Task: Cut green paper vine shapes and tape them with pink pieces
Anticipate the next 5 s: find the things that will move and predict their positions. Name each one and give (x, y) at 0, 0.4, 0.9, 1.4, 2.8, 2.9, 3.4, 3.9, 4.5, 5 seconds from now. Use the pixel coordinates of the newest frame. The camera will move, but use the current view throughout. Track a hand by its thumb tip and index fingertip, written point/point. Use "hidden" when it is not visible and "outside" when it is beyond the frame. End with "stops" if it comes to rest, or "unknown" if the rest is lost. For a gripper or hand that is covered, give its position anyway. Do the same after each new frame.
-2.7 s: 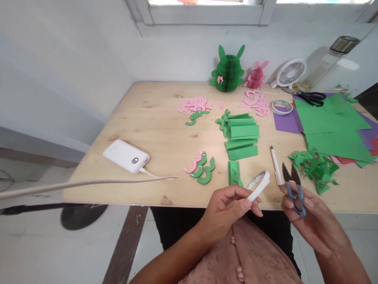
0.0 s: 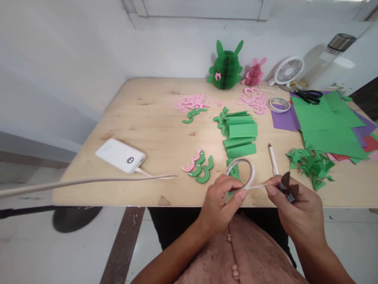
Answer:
white tape roll: (240, 174) (239, 178) (237, 179) (234, 182) (229, 184) (229, 184) (227, 181) (226, 175) stops
blue-handled thread snips: (289, 188) (285, 181) (278, 180) (277, 180) (260, 185) (261, 185) (262, 184) (258, 180) (248, 183) (247, 183)
left hand: (246, 191)/(246, 199) (245, 191)/(246, 192) (243, 190)/(244, 193) (240, 188)/(247, 182) (236, 189)/(237, 182) (236, 190)/(238, 183) (235, 190)/(238, 183) (230, 182)/(229, 174) stops
right hand: (264, 185)/(264, 190) (263, 182)/(263, 184) (262, 179)/(260, 181) (260, 180)/(258, 182) (248, 184)/(242, 181) (249, 185)/(242, 180) (249, 183)/(243, 180) (253, 182)/(245, 177) (248, 183)/(238, 184) (247, 185)/(237, 183)

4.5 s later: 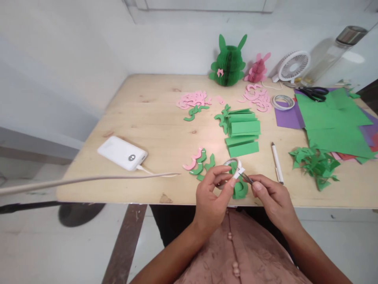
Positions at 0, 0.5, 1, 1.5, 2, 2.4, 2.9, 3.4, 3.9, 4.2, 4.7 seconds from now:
white tape roll: (230, 173) (229, 173) (229, 172) (229, 172) (230, 172) (231, 173) (232, 175) (232, 174) (232, 172) (232, 172) (244, 164)
blue-handled thread snips: (251, 182) (249, 182) (248, 181) (248, 181) (248, 180) (249, 180) (259, 179) (266, 173) (262, 173) (262, 172) (308, 170)
small white tape piece: hidden hidden hidden hidden hidden hidden (241, 166) (246, 173) (248, 176) (248, 176) (290, 170)
left hand: (234, 181)/(230, 170) (234, 180)/(230, 170) (234, 180)/(230, 171) (234, 180)/(231, 170) (234, 180)/(231, 170) (235, 180)/(231, 170) (236, 182)/(231, 172) (239, 187)/(237, 174) (241, 189)/(248, 179) (241, 190)/(252, 181) (251, 175)/(253, 165)
right hand: (251, 182)/(241, 183) (250, 184)/(239, 182) (250, 184)/(241, 183) (250, 184)/(241, 183) (250, 183)/(242, 184) (250, 183)/(244, 185) (257, 184)/(251, 181) (254, 178)/(251, 175) (251, 176)/(247, 180) (250, 176)/(250, 182) (289, 172)/(299, 184)

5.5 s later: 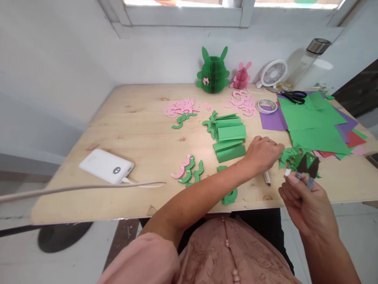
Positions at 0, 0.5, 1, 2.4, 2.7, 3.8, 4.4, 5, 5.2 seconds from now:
white tape roll: (252, 155) (264, 147) stops
blue-handled thread snips: (305, 174) (255, 176) (241, 186) (236, 188) (235, 189) (249, 181) stops
small white tape piece: (288, 172) (241, 177) (228, 187) (224, 187) (223, 188) (221, 186) stops
left hand: (275, 153)/(277, 153) (235, 182)/(236, 181) (227, 191)/(226, 194) (224, 192)/(224, 193) (223, 191)/(223, 195) (222, 190)/(221, 193) stops
right hand: (284, 174)/(297, 189) (242, 179)/(243, 180) (230, 190)/(230, 194) (224, 193)/(226, 195) (225, 192)/(226, 195) (239, 180)/(235, 180) (236, 180)/(233, 180) (237, 184)/(233, 184) (237, 184)/(233, 185)

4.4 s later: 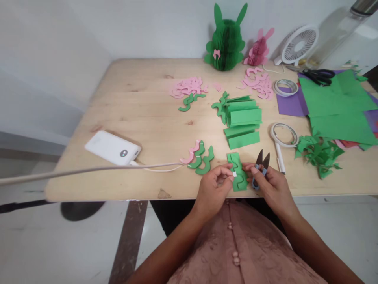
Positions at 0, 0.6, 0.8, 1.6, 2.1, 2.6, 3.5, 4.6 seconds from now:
blue-handled thread snips: (260, 170) (261, 171) (262, 171) (260, 170) (256, 174) (257, 173) (256, 173) (252, 184)
right hand: (251, 168)/(245, 168) (252, 172)/(245, 172) (252, 172)/(245, 172) (251, 170)/(244, 169) (248, 177)/(241, 177) (247, 176)/(240, 175) (247, 176)/(240, 174) (252, 186)/(246, 194)

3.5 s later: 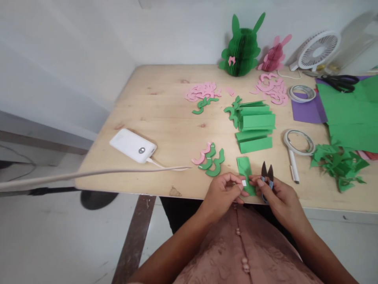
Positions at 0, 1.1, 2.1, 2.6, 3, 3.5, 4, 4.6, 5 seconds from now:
blue-handled thread snips: (267, 179) (263, 190) (260, 193) (260, 193) (260, 192) stops
small white tape piece: (244, 183) (245, 178) (251, 181) stops
left hand: (248, 185)/(243, 188) (248, 180)/(245, 183) (254, 184)/(251, 188) (255, 184)/(253, 187) stops
right hand: (257, 181)/(250, 179) (263, 192)/(256, 200) (256, 196)/(248, 198) (256, 194)/(247, 195) stops

